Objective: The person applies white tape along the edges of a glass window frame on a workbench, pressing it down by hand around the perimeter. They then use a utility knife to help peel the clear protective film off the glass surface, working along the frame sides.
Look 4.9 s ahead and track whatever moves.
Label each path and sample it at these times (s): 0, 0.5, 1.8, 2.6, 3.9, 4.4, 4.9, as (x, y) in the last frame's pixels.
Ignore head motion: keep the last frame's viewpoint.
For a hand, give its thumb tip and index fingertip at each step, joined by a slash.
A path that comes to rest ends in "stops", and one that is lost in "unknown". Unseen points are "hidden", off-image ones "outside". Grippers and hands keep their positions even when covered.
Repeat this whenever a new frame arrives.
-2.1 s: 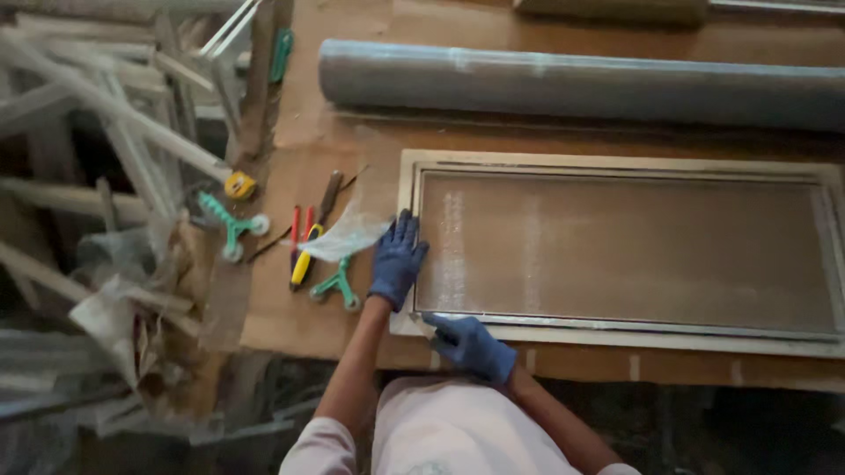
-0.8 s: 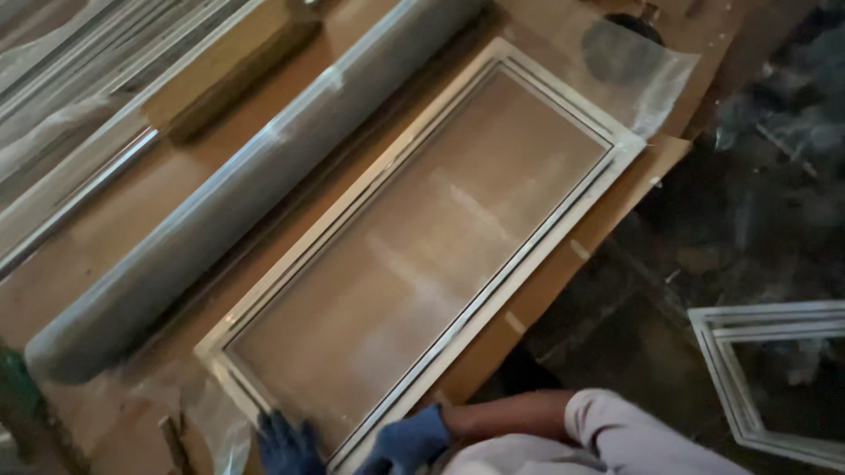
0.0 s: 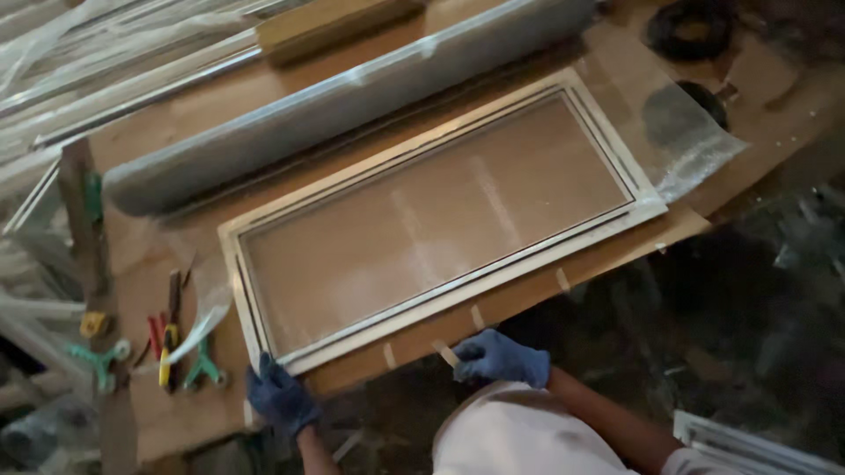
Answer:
utility knife with pale handle: (448, 355) (460, 410) (496, 251) (294, 338) (296, 352) (297, 352) (302, 348)
left hand: (273, 363)/(262, 354) (340, 401)/(320, 392) (307, 355)/(323, 364) (281, 364)/(281, 376) (288, 373)/(288, 378) (284, 373)/(280, 381) (285, 375)/(279, 383)
right hand: (461, 375)/(455, 367) (481, 421)/(476, 420) (504, 252)/(501, 257) (301, 331)/(288, 331) (312, 349)/(301, 351) (308, 347)/(301, 347) (312, 345)/(306, 346)

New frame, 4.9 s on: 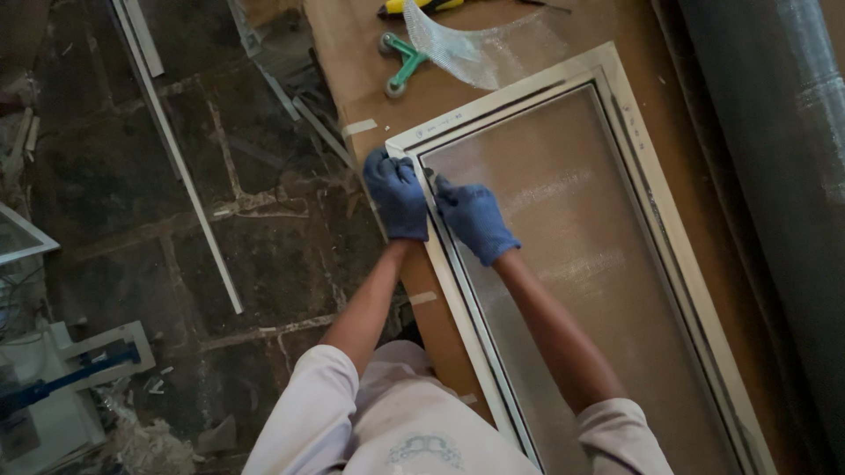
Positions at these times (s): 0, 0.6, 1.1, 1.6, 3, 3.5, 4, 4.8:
utility knife with pale handle: (433, 181) (429, 168) (429, 169) (430, 170) (437, 181) (432, 188) (439, 205) (458, 284)
left hand: (403, 163)/(393, 156) (404, 165)/(398, 157) (405, 163)/(401, 160) (406, 162)/(398, 158) (422, 179)/(410, 192) (411, 185)/(406, 184) (405, 182)/(401, 182) (390, 191)/(388, 189)
right hand: (437, 195)/(436, 183) (435, 184)/(437, 163) (435, 186)/(437, 166) (438, 187)/(437, 176) (439, 193)/(436, 177) (438, 204)/(439, 189) (444, 221)/(447, 215) (465, 299)/(466, 284)

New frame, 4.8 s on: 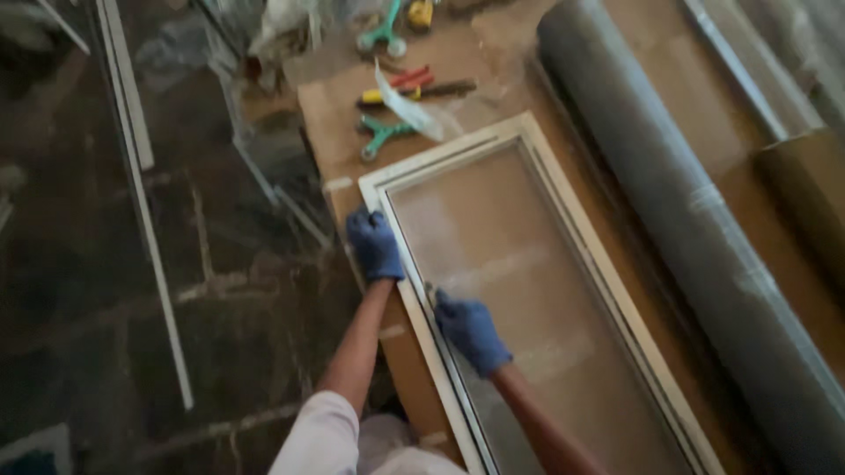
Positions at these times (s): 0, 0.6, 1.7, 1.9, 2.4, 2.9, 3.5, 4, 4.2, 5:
utility knife with pale handle: (432, 296) hidden (403, 360) (403, 356) (404, 351) stops
narrow translucent mesh strip: (407, 264) (413, 248) (403, 247) (405, 247) (394, 241) (408, 242) (415, 252) (397, 244) (384, 239) (424, 267)
left hand: (373, 213)/(372, 212) (379, 194)/(384, 194) (401, 205)/(398, 188) (402, 201)/(400, 200) (400, 180)/(407, 185) (407, 209)/(403, 191) (410, 200)/(407, 198) (388, 197)/(386, 199) (357, 196)/(353, 189) (426, 251)/(413, 273)
right hand: (439, 308)/(438, 297) (422, 348)/(419, 330) (414, 377)/(412, 354) (412, 372)/(411, 350) stops

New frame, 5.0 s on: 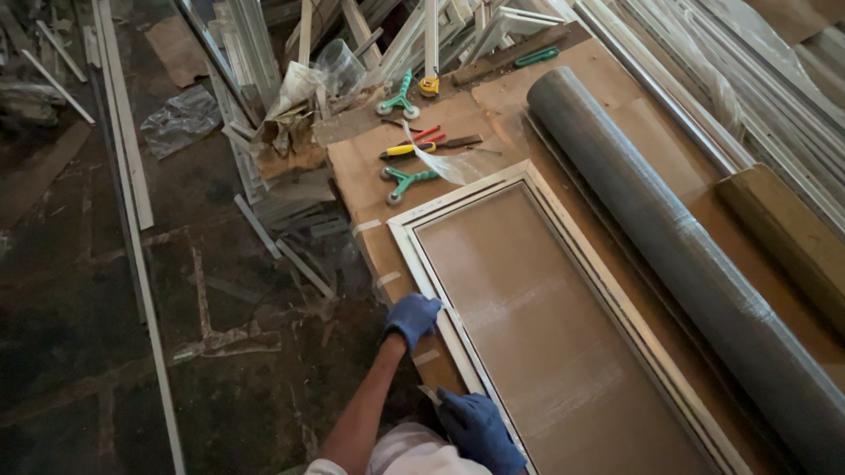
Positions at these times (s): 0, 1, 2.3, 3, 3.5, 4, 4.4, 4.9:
utility knife with pale handle: (432, 395) (431, 399) (463, 339) (459, 330) (450, 311) (456, 326) (471, 357) (489, 430)
narrow translucent mesh strip: (441, 311) (420, 284) (405, 275) (433, 300) (418, 248) (417, 254) (419, 261) (407, 271)
left hand: (443, 296)/(430, 319) (440, 300)/(429, 323) (400, 275)/(402, 299) (442, 323)/(439, 334) (428, 297)/(426, 300) (428, 291)/(425, 300) stops
right hand: (443, 414)/(440, 391) (444, 415)/(443, 396) (469, 359)/(472, 333) (470, 341)/(469, 325) (455, 326)/(453, 307) (463, 338)/(461, 321) (479, 374)/(476, 354) (490, 453)/(491, 424)

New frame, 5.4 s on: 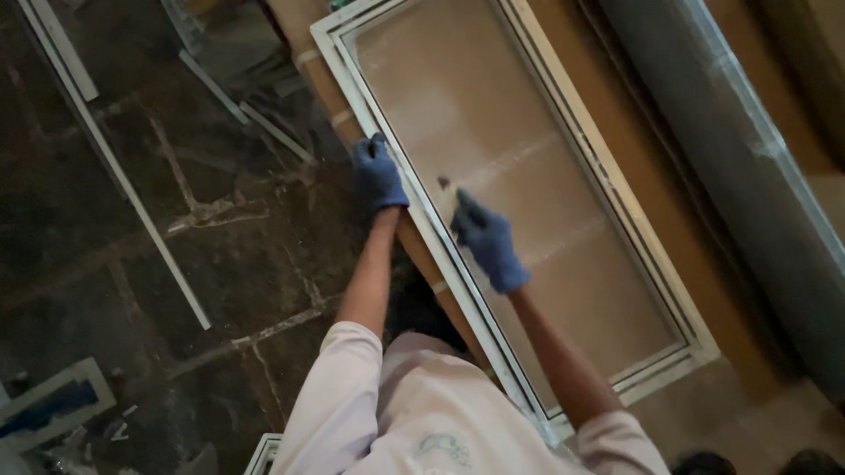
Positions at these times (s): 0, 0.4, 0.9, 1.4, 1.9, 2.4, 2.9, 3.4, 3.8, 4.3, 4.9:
utility knife with pale handle: (449, 194) (414, 158) (416, 163) (415, 161) (431, 173) (481, 237) (506, 263) (535, 257) (608, 326) (541, 324) (459, 229)
narrow translucent mesh strip: (370, 119) (372, 109) (374, 104) (369, 102) (363, 110) (347, 201) (343, 148) (350, 158) (373, 181) (392, 195) (401, 206)
left hand: (375, 124)/(376, 135) (381, 133)/(380, 145) (383, 140)/(382, 148) (379, 134)/(379, 144) (368, 124)/(367, 134) (331, 191)/(297, 197) (413, 151)/(407, 150) (416, 150)/(416, 152) (405, 173)/(403, 193) (434, 199)/(426, 211) (429, 213)/(426, 229)
right hand: (454, 211)/(454, 189) (419, 165)/(417, 144) (423, 172)/(422, 152) (421, 168)/(418, 151) (440, 178)/(436, 163) (488, 258)/(473, 245) (511, 286)/(493, 263) (537, 280)/(522, 252) (601, 354)/(588, 324) (551, 353)/(552, 309) (465, 238)/(463, 214)

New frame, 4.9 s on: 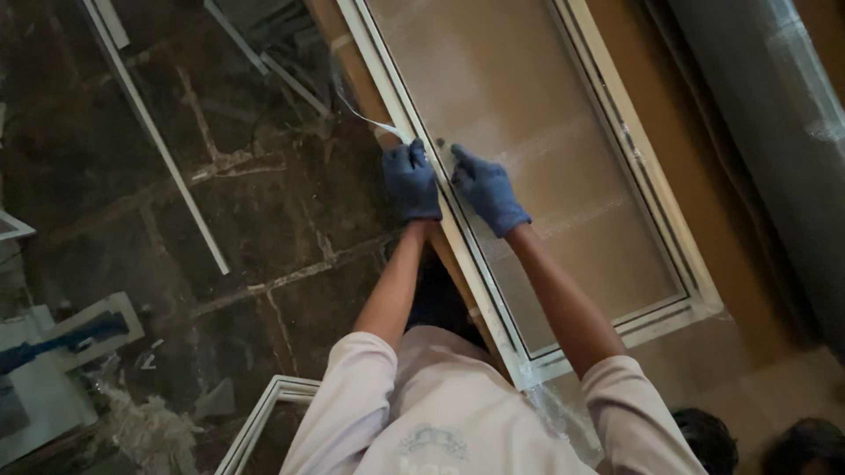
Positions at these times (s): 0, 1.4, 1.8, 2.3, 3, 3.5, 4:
utility knife with pale handle: (446, 154) (459, 197) (451, 169) (449, 172) (473, 224) (486, 296) (449, 319)
right hand: (452, 164)/(451, 138) (472, 213)/(469, 190) (461, 183)/(457, 159) (456, 188)/(452, 166) (486, 245)/(481, 223) (488, 321)/(481, 290) (471, 332)/(459, 307)

